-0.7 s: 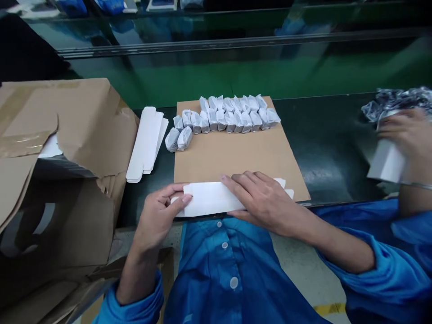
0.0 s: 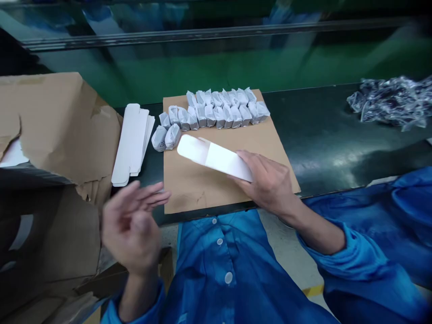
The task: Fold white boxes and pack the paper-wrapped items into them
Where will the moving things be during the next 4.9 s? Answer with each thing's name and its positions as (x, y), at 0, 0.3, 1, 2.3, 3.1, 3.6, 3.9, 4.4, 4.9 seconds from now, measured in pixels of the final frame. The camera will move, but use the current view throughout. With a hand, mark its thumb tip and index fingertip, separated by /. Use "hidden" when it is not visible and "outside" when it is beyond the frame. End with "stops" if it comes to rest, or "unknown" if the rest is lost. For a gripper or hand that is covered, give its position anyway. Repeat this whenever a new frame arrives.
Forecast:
white carton box: (223, 159) (188, 185) (220, 205) (207, 216) (192, 187) (193, 187) (185, 184) (197, 190) (237, 168)
paper-wrapped item: (173, 136) (173, 136) (173, 136) (173, 136) (171, 138) (220, 150) (230, 150) (227, 179) hidden
left hand: (169, 202)/(155, 173) (212, 189)/(168, 166) (217, 199)/(208, 183) (212, 196)/(183, 167) (194, 196)/(190, 172) (196, 197)/(196, 176) (185, 194)/(180, 172) (193, 200)/(191, 177) (200, 188)/(187, 160)
right hand: (230, 179)/(228, 159) (204, 225)/(198, 186) (223, 159)/(221, 169) (204, 205)/(198, 180) (176, 139)/(173, 139) (229, 153)/(219, 143) (230, 162)/(232, 148) (234, 185)/(219, 164) (265, 154)/(259, 142)

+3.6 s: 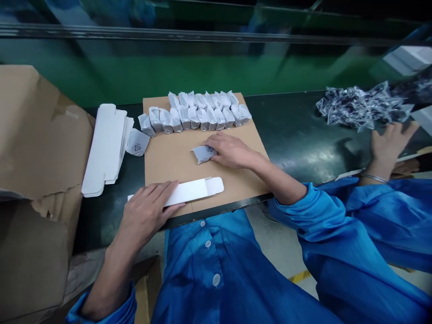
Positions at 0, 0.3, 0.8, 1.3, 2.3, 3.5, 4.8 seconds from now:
white carton box: (175, 193) (167, 191) (179, 197) (221, 170) (287, 151) stops
white carton box: (101, 148) (101, 148) (101, 148) (101, 148) (188, 195) (206, 191) (185, 207)
paper-wrapped item: (204, 153) (215, 152) (214, 182) hidden hidden hidden hidden
left hand: (180, 203)/(180, 181) (168, 200)/(162, 177) (177, 206)/(174, 182) (184, 192)/(169, 165) (157, 216)/(128, 192) (157, 193)/(157, 182) (200, 196)/(174, 176)
right hand: (213, 155)/(203, 145) (214, 165)/(216, 151) (218, 188)/(203, 167) (247, 156)/(241, 144) (199, 197)/(200, 192) (223, 185)/(215, 170) (183, 186)/(184, 177)

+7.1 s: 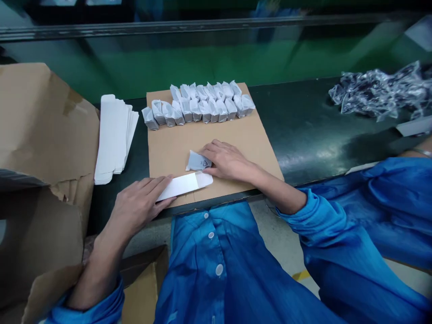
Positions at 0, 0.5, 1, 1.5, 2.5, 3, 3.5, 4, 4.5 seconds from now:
white carton box: (169, 189) (168, 197) (174, 199) (173, 193) (162, 196) (188, 196) (310, 143) stops
white carton box: (110, 139) (110, 139) (110, 139) (110, 139) (110, 139) (110, 139) (112, 136) (160, 139) (181, 191)
paper-wrapped item: (198, 161) (209, 185) (208, 184) (211, 176) (204, 175) hidden hidden hidden hidden
left hand: (171, 194)/(173, 176) (170, 203)/(170, 183) (171, 204)/(174, 185) (190, 196)/(197, 177) (191, 194)/(207, 186) (207, 211)/(216, 207) (121, 151)/(128, 149) (180, 193)/(173, 177) (155, 190)/(161, 185)
right hand: (206, 169)/(201, 157) (217, 192)/(208, 179) (215, 184)/(211, 180) (216, 175)/(211, 173) (210, 182)/(202, 168) (220, 184)/(221, 193) (299, 118)/(295, 112) (154, 153)/(156, 148) (200, 197)/(189, 167)

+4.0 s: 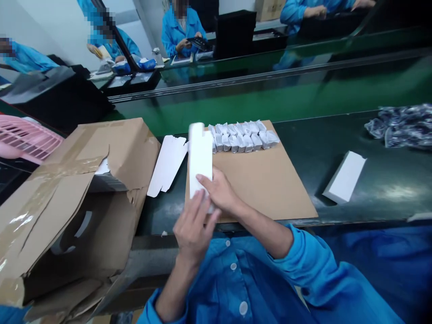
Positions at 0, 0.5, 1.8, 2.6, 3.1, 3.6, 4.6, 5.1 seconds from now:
white carton box: (200, 165) (212, 208) (201, 208) (205, 218) (208, 223) (198, 197) (194, 201) (198, 201)
paper-wrapped item: (191, 148) (191, 148) (191, 148) (191, 148) (191, 148) (191, 148) (191, 148) (227, 163)
left hand: (210, 211)/(207, 196) (193, 204)/(196, 202) (209, 203)/(197, 185) (219, 209)/(197, 177) (218, 213)/(198, 182) (183, 183)/(166, 174) (202, 210)/(201, 194) (198, 210)/(196, 191)
right hand: (196, 175)/(195, 171) (227, 217)/(220, 189) (206, 197)/(199, 189) (203, 193)/(202, 191) (211, 208)/(198, 199) (210, 209)/(201, 192) (235, 165)/(230, 163) (228, 153)/(233, 157)

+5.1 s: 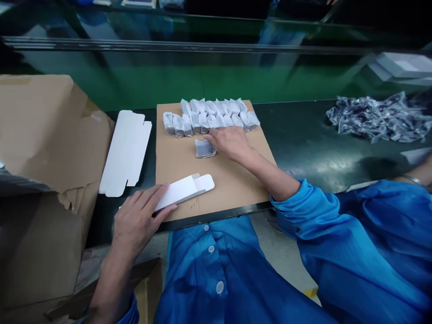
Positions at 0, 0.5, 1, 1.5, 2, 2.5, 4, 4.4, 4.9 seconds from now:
white carton box: (172, 194) (179, 194) (182, 196) (180, 200) (176, 213) (174, 208) (363, 157) hidden hidden
white carton box: (125, 152) (125, 152) (125, 152) (125, 152) (125, 152) (125, 152) (200, 203) (209, 199) (179, 195)
paper-wrapped item: (205, 148) (203, 144) (218, 184) (217, 186) (218, 200) hidden hidden hidden hidden
left hand: (172, 204)/(168, 184) (166, 206)/(164, 186) (175, 206)/(177, 186) (188, 209)/(181, 183) (198, 210)/(194, 200) (206, 198)/(198, 186) (172, 205)/(175, 197) (169, 198)/(174, 194) (195, 188)/(157, 168)
right hand: (206, 136)/(212, 141) (209, 150)/(205, 140) (219, 191)/(213, 181) (223, 190)/(212, 180) (225, 223)/(216, 211) (207, 218)/(193, 181) (211, 216)/(200, 181) (219, 199)/(206, 186) (193, 228)/(189, 186)

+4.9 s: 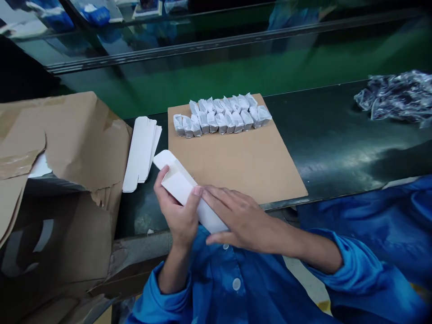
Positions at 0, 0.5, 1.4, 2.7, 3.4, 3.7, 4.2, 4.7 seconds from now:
white carton box: (191, 193) (204, 209) (202, 222) (179, 190) (196, 198) (192, 206) (199, 212) (192, 215)
paper-wrapped item: (179, 124) (179, 124) (179, 124) (226, 166) (238, 154) (231, 191) (237, 194) (227, 197)
left hand: (203, 186)/(168, 169) (212, 202)/(200, 187) (211, 207)/(196, 179) (171, 176)/(143, 165) (195, 209)/(197, 187) (195, 213)/(197, 191) (201, 222)/(201, 199) (206, 220)/(224, 203)
right hand: (203, 225)/(197, 185) (213, 153)/(215, 170) (205, 203)/(193, 198) (218, 167)/(224, 161) (238, 163)/(236, 150) (243, 198)/(232, 189) (241, 199)/(230, 190) (234, 196)/(227, 193)

